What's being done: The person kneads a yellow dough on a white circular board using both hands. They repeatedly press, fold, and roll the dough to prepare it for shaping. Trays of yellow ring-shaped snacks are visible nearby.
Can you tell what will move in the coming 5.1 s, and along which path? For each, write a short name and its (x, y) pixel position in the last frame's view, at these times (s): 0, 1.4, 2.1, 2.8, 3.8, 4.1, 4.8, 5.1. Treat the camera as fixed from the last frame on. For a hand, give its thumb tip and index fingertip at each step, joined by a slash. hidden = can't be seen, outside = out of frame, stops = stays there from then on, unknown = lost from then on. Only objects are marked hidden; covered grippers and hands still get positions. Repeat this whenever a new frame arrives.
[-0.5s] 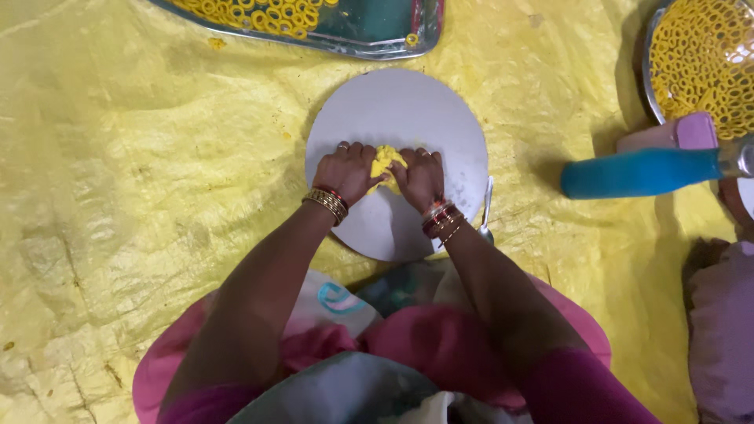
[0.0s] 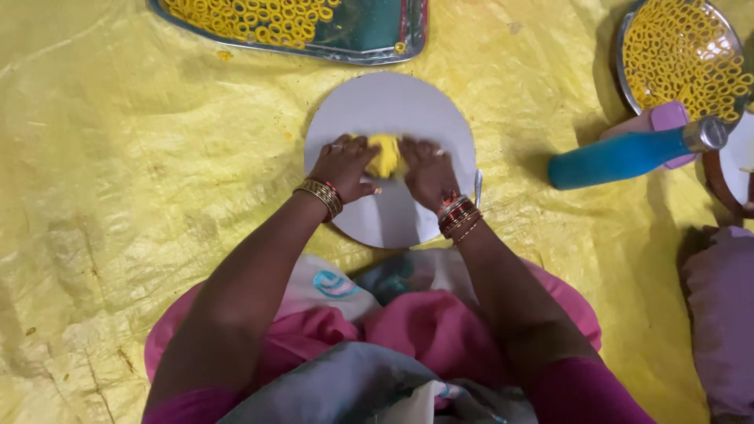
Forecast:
yellow dough lump: (383, 155) (387, 191) (382, 181) (378, 150) (387, 169) stops
left hand: (375, 192)/(377, 147) (380, 204)/(385, 172) (374, 168)/(374, 163) (367, 183)/(373, 167) (387, 167)/(380, 150) (382, 159)/(377, 147) (370, 200)/(374, 147) (381, 185)/(374, 148)
right hand: (405, 175)/(401, 138) (393, 199)/(388, 176) (393, 170)/(393, 169) (400, 181)/(385, 165) (387, 164)/(388, 152) (387, 158)/(393, 155) (386, 192)/(388, 146) (380, 182)/(388, 149)

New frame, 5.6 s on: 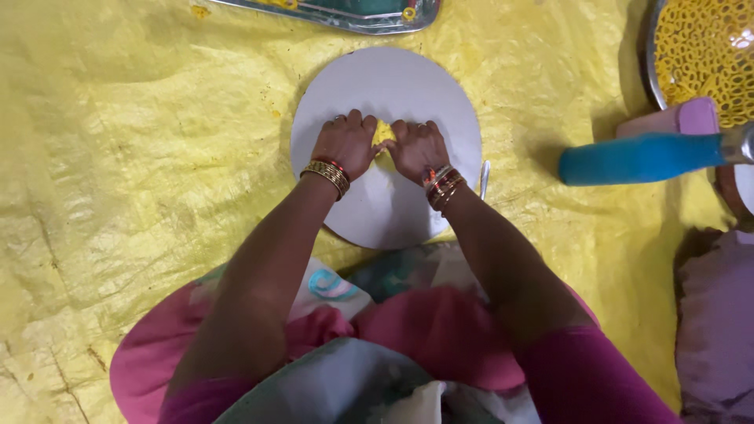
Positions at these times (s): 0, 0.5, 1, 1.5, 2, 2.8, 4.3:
yellow dough lump: (383, 138) (380, 142) (356, 169) (376, 175) (395, 86) (400, 139) (392, 154)
left hand: (380, 149)/(367, 128) (368, 194)/(381, 138) (328, 128)/(334, 122) (311, 139)/(315, 109) (316, 133)/(318, 108) (317, 133)/(313, 105) (329, 189)/(309, 114)
right hand: (387, 143)/(399, 133) (407, 177)/(395, 137) (367, 183)/(369, 150) (334, 189)/(341, 154) (367, 93)/(387, 63) (359, 167)/(371, 127) (355, 165)/(368, 139)

